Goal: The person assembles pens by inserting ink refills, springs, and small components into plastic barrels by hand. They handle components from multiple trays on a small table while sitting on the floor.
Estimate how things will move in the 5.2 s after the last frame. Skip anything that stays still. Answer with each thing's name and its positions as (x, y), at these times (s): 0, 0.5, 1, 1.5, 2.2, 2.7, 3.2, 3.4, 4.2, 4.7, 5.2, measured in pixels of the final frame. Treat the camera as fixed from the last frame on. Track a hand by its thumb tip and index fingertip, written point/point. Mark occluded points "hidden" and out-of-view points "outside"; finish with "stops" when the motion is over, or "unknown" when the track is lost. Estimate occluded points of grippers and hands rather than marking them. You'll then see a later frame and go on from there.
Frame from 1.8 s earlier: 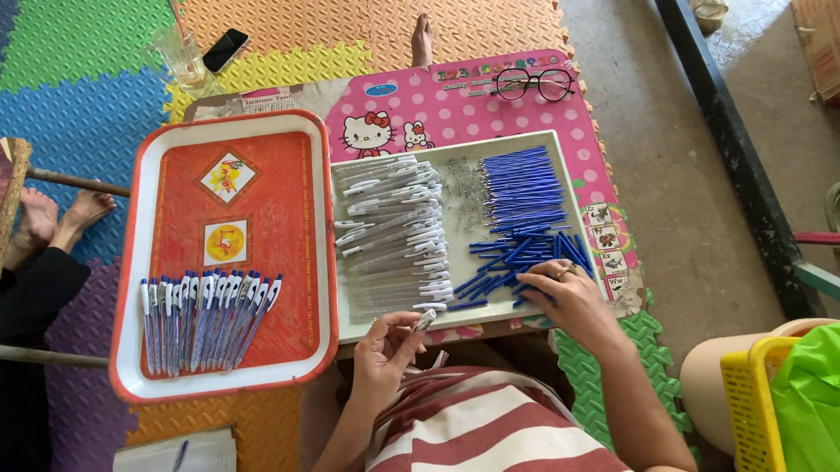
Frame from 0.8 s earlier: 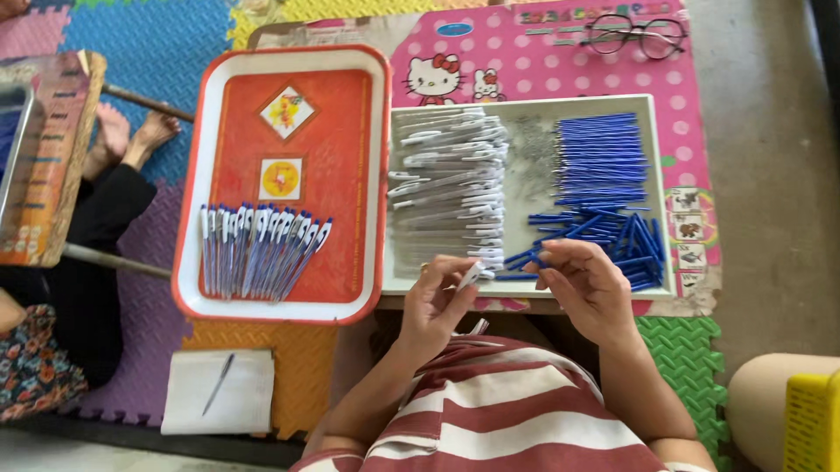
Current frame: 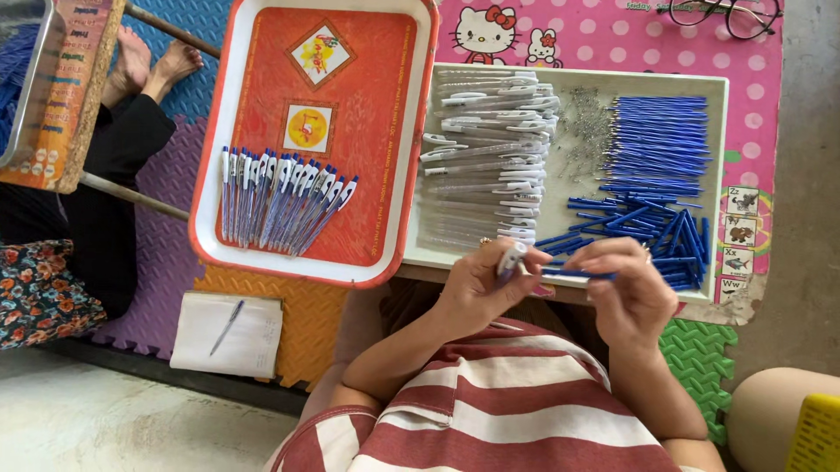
clear pen barrel with white clip: (508, 264) (523, 285) (535, 289) (542, 283) (549, 268) (554, 271) (559, 265) (554, 261) (560, 278) (562, 263) (568, 272)
blue pen plunger tube: (575, 274) (591, 260) (584, 260) (583, 253) (588, 227) (589, 233) (586, 239) hidden hidden hidden (596, 254)
left hand: (542, 278)/(546, 255) (539, 297)/(559, 276) (548, 303)/(573, 278) (558, 298)/(574, 303) (553, 297)/(580, 301) (561, 304)/(586, 307) (563, 288)/(572, 291) (554, 281)/(556, 298) (562, 304)/(555, 329) (559, 292)/(543, 325) (559, 295)/(570, 290)
right hand: (591, 282)/(584, 269) (609, 260)/(604, 247) (582, 255)/(576, 251) (574, 253)/(565, 258) (597, 245)/(562, 199) (591, 265)/(559, 209) (529, 287)/(530, 214) (517, 276)/(502, 255) (588, 228)/(540, 289) (535, 268)/(529, 233) (624, 242)/(543, 296)

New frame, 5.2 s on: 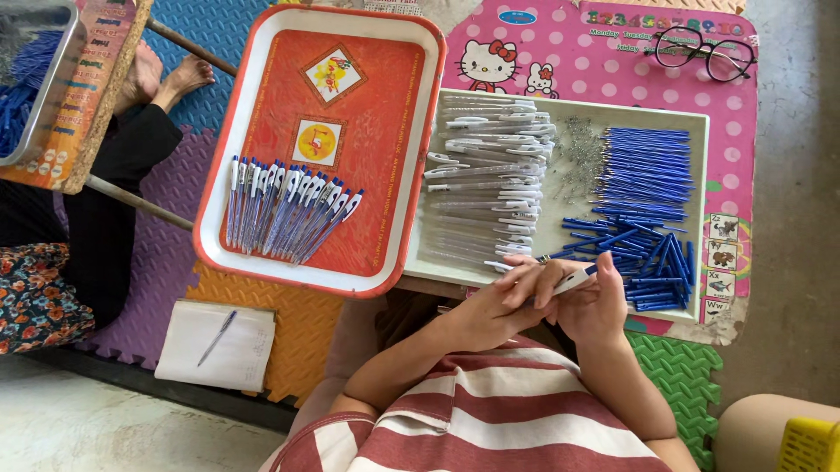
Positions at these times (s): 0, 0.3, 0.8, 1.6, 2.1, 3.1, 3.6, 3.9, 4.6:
clear pen barrel with white clip: (564, 285) (562, 284) (549, 281) (294, 208) hidden hidden hidden hidden hidden
thin blue ink refill: hidden hidden hidden hidden hidden (653, 192) (604, 241) (685, 279) (610, 269)
small metal spring: hidden hidden hidden hidden hidden (603, 189) (536, 227) (528, 253) (543, 265)
left hand: (555, 307)/(566, 303) (549, 312)/(567, 290) (544, 302)/(558, 279) (306, 214)/(301, 202) (537, 192)/(544, 190) (590, 199)/(597, 192) (535, 239)/(532, 223) (522, 262)/(521, 252) (536, 272)/(537, 264)
right hand: (616, 257)/(541, 307) (597, 257)/(541, 305) (540, 285)/(555, 216) (669, 261)/(678, 221) (718, 274)/(745, 237) (681, 187)/(673, 185) (603, 260)/(594, 247) (690, 284)/(667, 268) (611, 271)/(591, 263)

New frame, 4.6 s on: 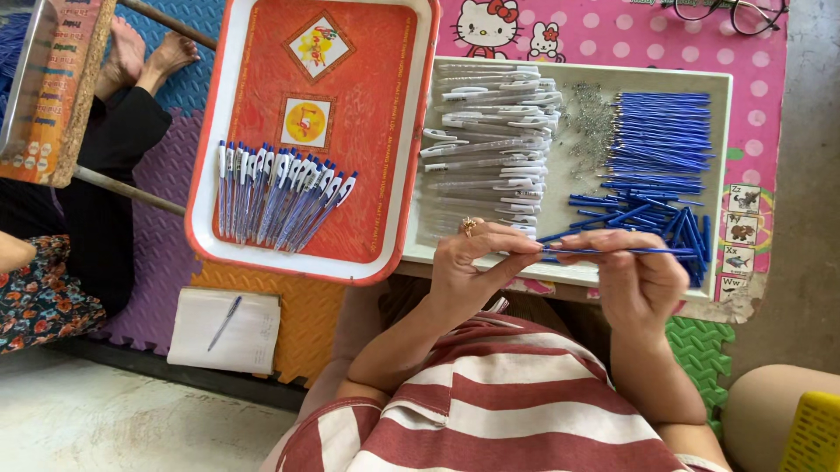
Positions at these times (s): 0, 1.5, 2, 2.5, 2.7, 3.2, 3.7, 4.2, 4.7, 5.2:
thin blue ink refill: (617, 252) (608, 247) (538, 257) hidden hidden hidden hidden hidden hidden hidden
clear pen barrel with white clip: hidden (498, 248) (486, 277) (479, 279) (476, 276) (505, 253) (525, 247) (547, 278) (551, 274) (557, 263)
blue pen plunger tube: hidden hidden hidden hidden (635, 207) (606, 250) (576, 279) (624, 253) (595, 251) (583, 244)
left hand: (536, 257)/(537, 249) (506, 250)/(513, 244) (493, 282)/(494, 271) (486, 281)/(484, 269) (482, 281)/(479, 268) (525, 271)/(520, 236) (550, 271)/(548, 240) (553, 293)/(567, 267) (557, 289)/(577, 261) (561, 285)/(576, 258)
right hand: (618, 254)/(596, 245) (610, 251)/(593, 243) (524, 270)/(562, 218) (593, 233)/(582, 219) (640, 223)/(627, 214) (611, 255)/(607, 244) (578, 288)/(576, 276) (633, 251)/(622, 242) (580, 254)/(571, 249) (593, 263)/(564, 220)

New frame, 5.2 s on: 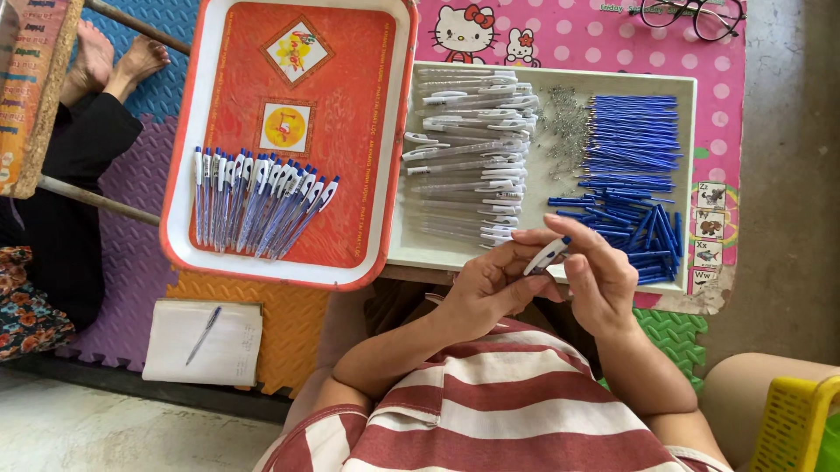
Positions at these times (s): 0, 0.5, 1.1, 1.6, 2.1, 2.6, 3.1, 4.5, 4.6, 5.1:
clear pen barrel with white clip: (541, 261) (562, 262) (563, 265) (570, 287) (568, 269) (526, 253) (315, 197) (314, 205) (317, 200) (323, 220)
blue pen plunger tube: (566, 241) (594, 236) (591, 239) hidden hidden hidden hidden hidden hidden hidden
left hand: (546, 282)/(559, 256) (545, 295)/(566, 267) (544, 293)/(562, 270) (552, 305)/(574, 288) (545, 291)/(563, 290) (502, 275)/(519, 269) (315, 206)/(315, 180) (320, 213)/(314, 197) (318, 213)/(313, 198) (416, 194)/(414, 177)
right hand: (576, 259)/(546, 218) (571, 269)/(590, 193) (607, 268)/(557, 204) (605, 244)/(537, 230) (535, 275)/(534, 223) (545, 263)/(556, 205) (681, 229)/(702, 204) (682, 231)/(691, 214) (676, 237)/(685, 221) (646, 247)/(656, 229)

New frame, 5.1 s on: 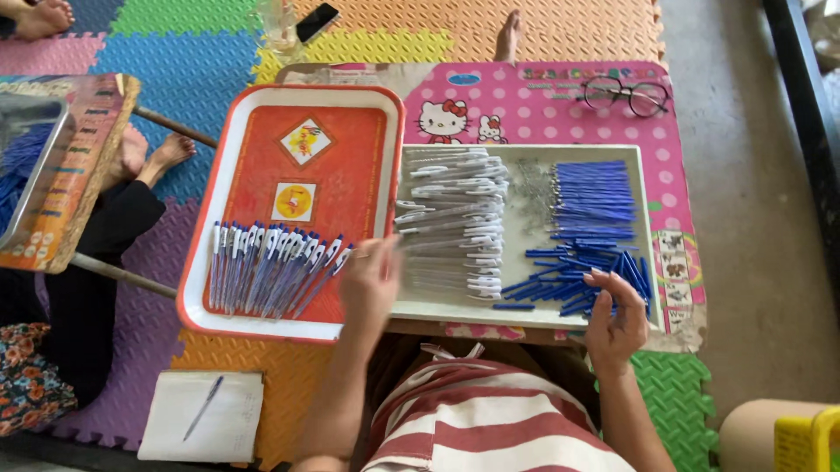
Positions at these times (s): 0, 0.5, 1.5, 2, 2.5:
thin blue ink refill: hidden hidden hidden (593, 215) (641, 227)
left hand: (404, 256)/(402, 242) (528, 237)/(536, 230) (524, 232)/(542, 221) (501, 278)/(506, 271) (354, 395)/(339, 407)
right hand: (606, 292)/(612, 276) (616, 314)/(619, 288) (653, 264)/(699, 255) (619, 220)/(614, 221) (640, 235)/(641, 216)

